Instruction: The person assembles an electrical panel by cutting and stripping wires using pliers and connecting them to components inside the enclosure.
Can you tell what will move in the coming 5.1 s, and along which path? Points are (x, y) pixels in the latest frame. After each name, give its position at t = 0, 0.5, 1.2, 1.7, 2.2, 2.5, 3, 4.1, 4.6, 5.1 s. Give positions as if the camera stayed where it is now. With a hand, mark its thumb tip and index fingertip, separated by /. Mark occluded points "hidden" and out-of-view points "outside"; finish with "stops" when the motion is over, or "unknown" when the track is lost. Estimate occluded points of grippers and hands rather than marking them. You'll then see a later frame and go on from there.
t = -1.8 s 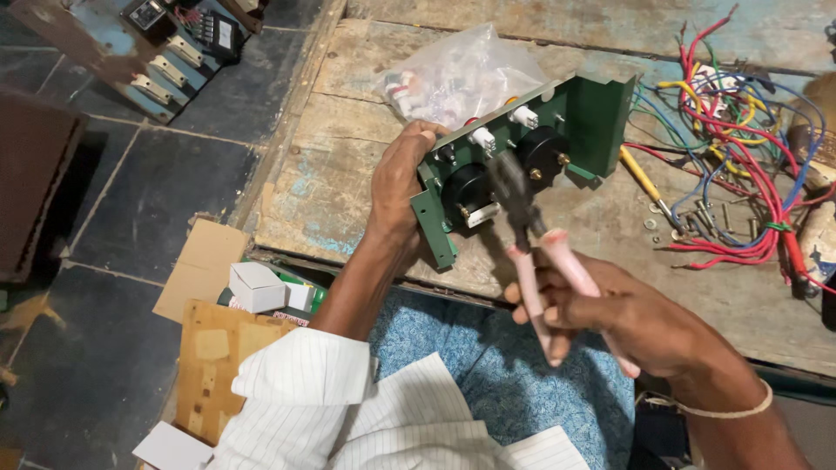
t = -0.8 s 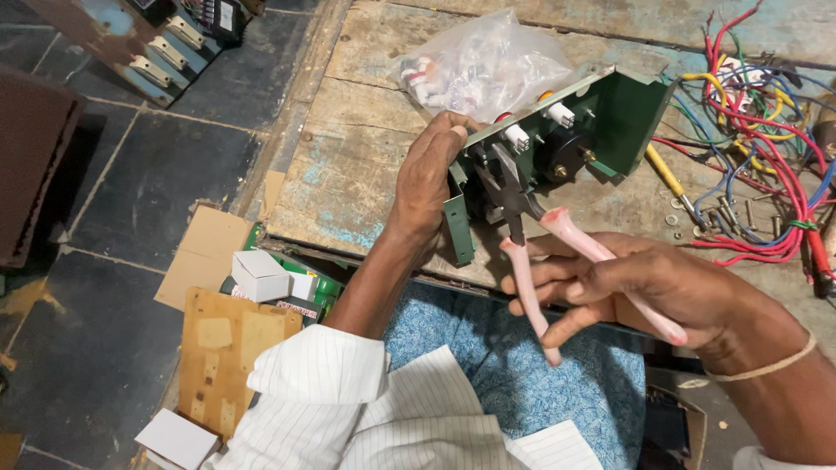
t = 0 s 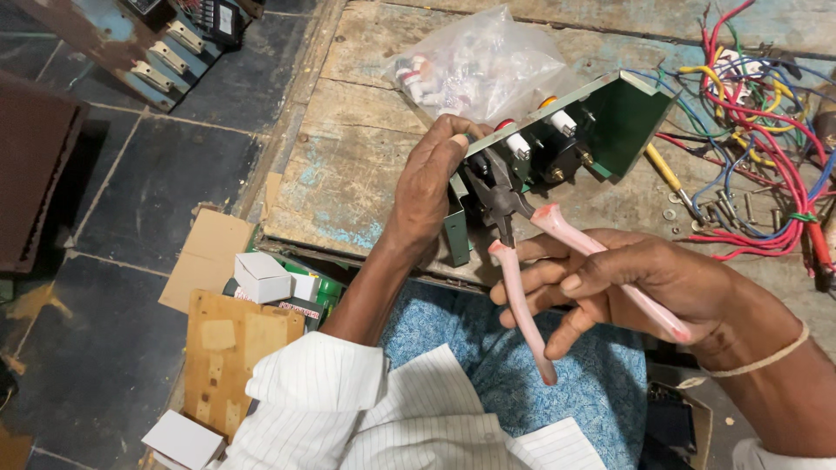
green metal meter panel: (554, 149) (557, 152) (560, 155) (561, 154) (566, 156) (566, 157) (567, 160) (543, 153) stops
pink-handled pliers: (525, 231) (526, 239) (528, 247) (524, 242) (525, 244) (528, 244) (526, 245) (653, 236) (655, 208) (674, 228)
left hand: (461, 143)/(483, 144) (463, 149)/(485, 151) (465, 149)/(490, 149) (469, 148)/(491, 148) (473, 149)/(497, 154) (474, 151)/(498, 154) (473, 150)/(497, 156) (448, 130)/(476, 136) (450, 124)/(472, 131) (469, 137)/(489, 142)
right hand: (576, 276)/(501, 264) (573, 286)/(507, 277) (572, 289)/(511, 263) (575, 293)/(498, 259) (577, 292)/(504, 263) (590, 289)/(506, 264) (587, 289)/(507, 263) (651, 295)/(680, 234) (616, 198)/(630, 165) (572, 133)/(581, 123)

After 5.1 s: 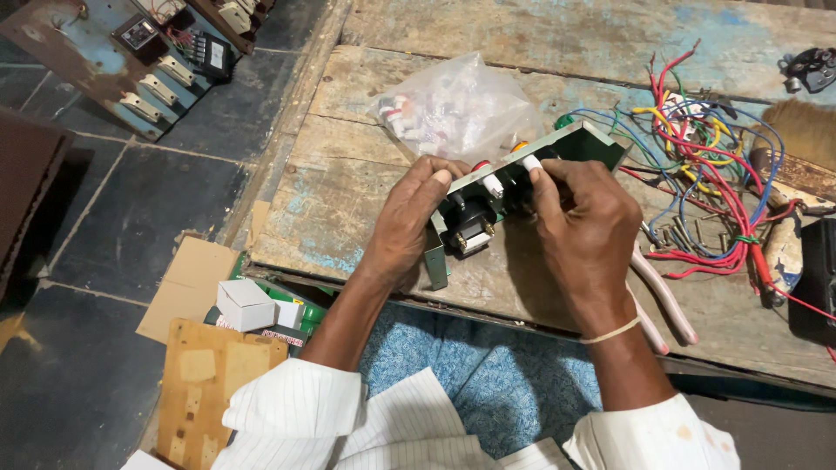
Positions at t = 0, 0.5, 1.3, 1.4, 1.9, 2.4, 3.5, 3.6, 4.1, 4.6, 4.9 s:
green metal meter panel: (516, 185) (523, 177) (527, 188) (530, 190) (506, 224) (475, 213) stops
clear plastic bag of indicator lamps: (455, 108) (455, 108) (455, 108) (455, 108) (455, 108) (455, 108) (473, 102) (474, 100) (483, 114) (473, 107) (470, 108)
left hand: (446, 172)/(465, 176) (448, 172)/(465, 178) (472, 205)/(473, 195) (477, 208)/(476, 196) (452, 267)/(458, 225) (437, 272)/(433, 235) (454, 122)/(457, 105) (457, 123)/(457, 108) (453, 125)/(453, 128) (461, 130)/(463, 110) (450, 132)/(456, 106)
right hand: (538, 171)/(546, 163) (499, 189)/(507, 177) (472, 220)/(476, 198) (478, 233)/(478, 202) (466, 293)/(462, 277) (500, 296)/(506, 275) (501, 155)/(519, 118) (522, 155)/(524, 137) (573, 185)/(595, 175) (491, 134)/(512, 141) (497, 132)/(494, 123)

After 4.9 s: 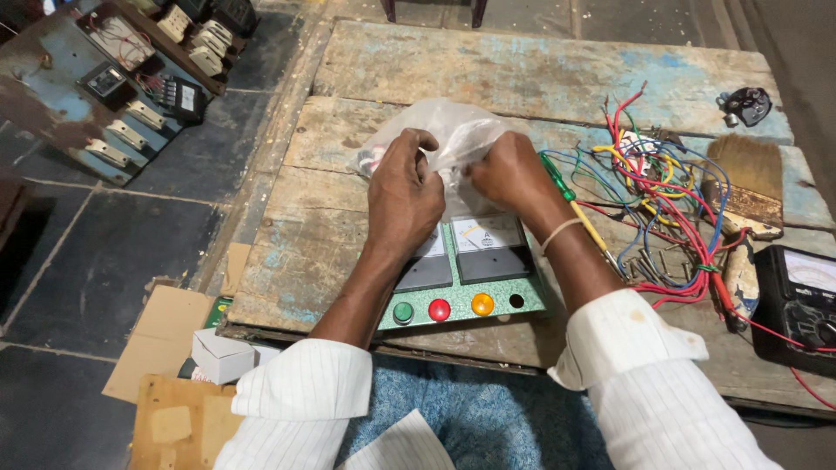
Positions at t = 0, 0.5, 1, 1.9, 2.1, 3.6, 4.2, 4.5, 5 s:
blue indicator lamp: hidden hidden hidden (526, 274) (530, 285) (516, 290) (517, 290) stops
white plastic ring nut: hidden hidden hidden (534, 278) (534, 287) (523, 294) (524, 294) (525, 292) (531, 295)
left hand: (426, 169)/(430, 145) (424, 177)/(426, 154) (425, 172)/(429, 156) (518, 285)/(532, 254) (515, 300)/(532, 269) (504, 300)/(520, 277) stops
right hand: (472, 165)/(468, 156) (455, 166)/(452, 157) (452, 181)/(453, 165) (526, 293)/(535, 264) (544, 308)/(547, 267) (546, 281)/(501, 301) (541, 288)/(511, 292) (548, 283)/(507, 293) (525, 301)/(518, 281)

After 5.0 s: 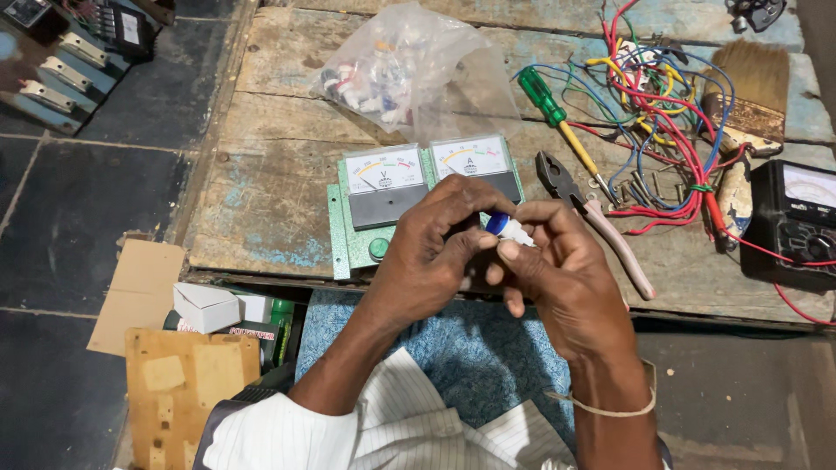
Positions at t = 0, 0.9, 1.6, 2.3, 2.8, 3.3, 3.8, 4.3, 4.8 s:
green metal meter panel: (423, 195) (423, 195) (423, 195) (455, 197) (460, 190) (538, 232) (473, 246) (458, 245) (452, 250)
blue indicator lamp: (506, 228) (504, 218) (508, 216) (518, 211) (526, 207) (546, 138) (449, 166) (424, 179) (420, 184)
white plastic ring nut: (515, 232) hidden (569, 288) (518, 306) (515, 269) (553, 232) (602, 183) (523, 176) (484, 193)
left hand: (486, 240)/(504, 213) (489, 232)/(500, 201) (486, 255)/(522, 222) (473, 257)/(526, 211) (474, 236)/(535, 180) (502, 199)/(538, 106) (454, 233)/(459, 162) (438, 234)/(437, 174) (399, 196)/(430, 183)
right hand: (508, 238)/(502, 219) (566, 217)/(536, 217) (579, 230)/(560, 225) (533, 260)/(518, 255) (531, 220)/(518, 226) (600, 131)/(569, 138) (667, 116)/(624, 127) (532, 172)/(518, 170) (499, 178)/(469, 177)

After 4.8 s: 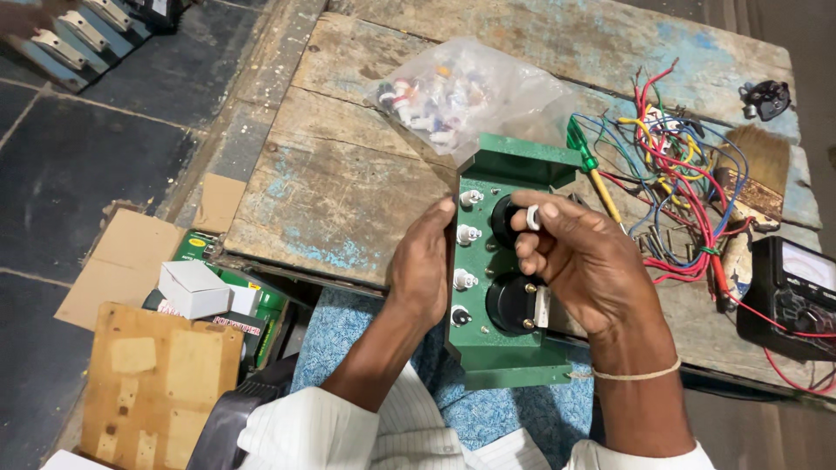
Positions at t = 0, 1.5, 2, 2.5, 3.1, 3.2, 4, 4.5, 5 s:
green metal meter panel: (512, 265) (524, 275) (530, 283) stops
blue indicator lamp: (469, 198) (492, 205) (499, 213) stops
white plastic ring nut: (533, 218) (487, 206) (493, 214) stops
left hand: (447, 206)/(478, 200) (466, 203)/(486, 202) (474, 213)/(490, 209) stops
right hand: (552, 207)/(518, 200) (491, 221)/(496, 185) (500, 232)/(499, 198) (506, 236)/(504, 196) (501, 230)/(508, 198) (503, 231)/(512, 199) (504, 235)/(513, 198) (507, 234)/(509, 194) (500, 232)/(507, 198)

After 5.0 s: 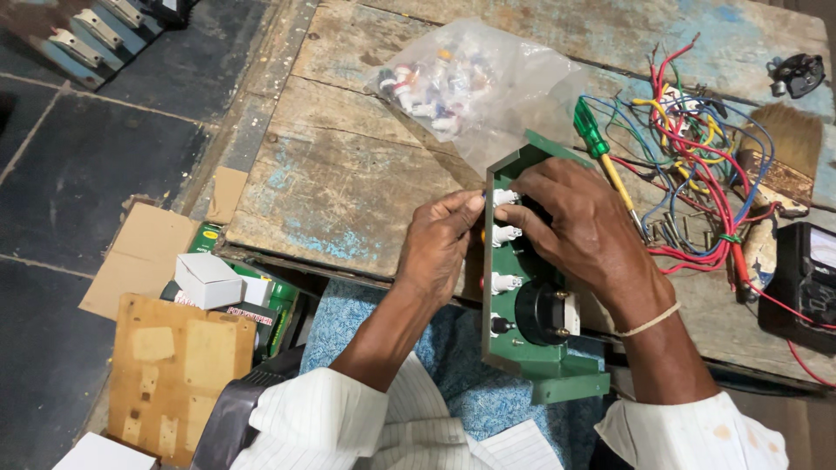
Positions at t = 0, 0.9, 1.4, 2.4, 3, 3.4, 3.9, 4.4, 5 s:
green metal meter panel: (537, 268) (538, 268) (537, 269) (542, 279) stops
right hand: (504, 217)/(511, 182) (504, 217)/(518, 185) (512, 218)/(511, 178) (507, 219)/(519, 193) (514, 222)/(515, 191) (513, 223)/(515, 191) (513, 221)/(515, 191) (512, 220)/(518, 193) (516, 228)/(519, 187)

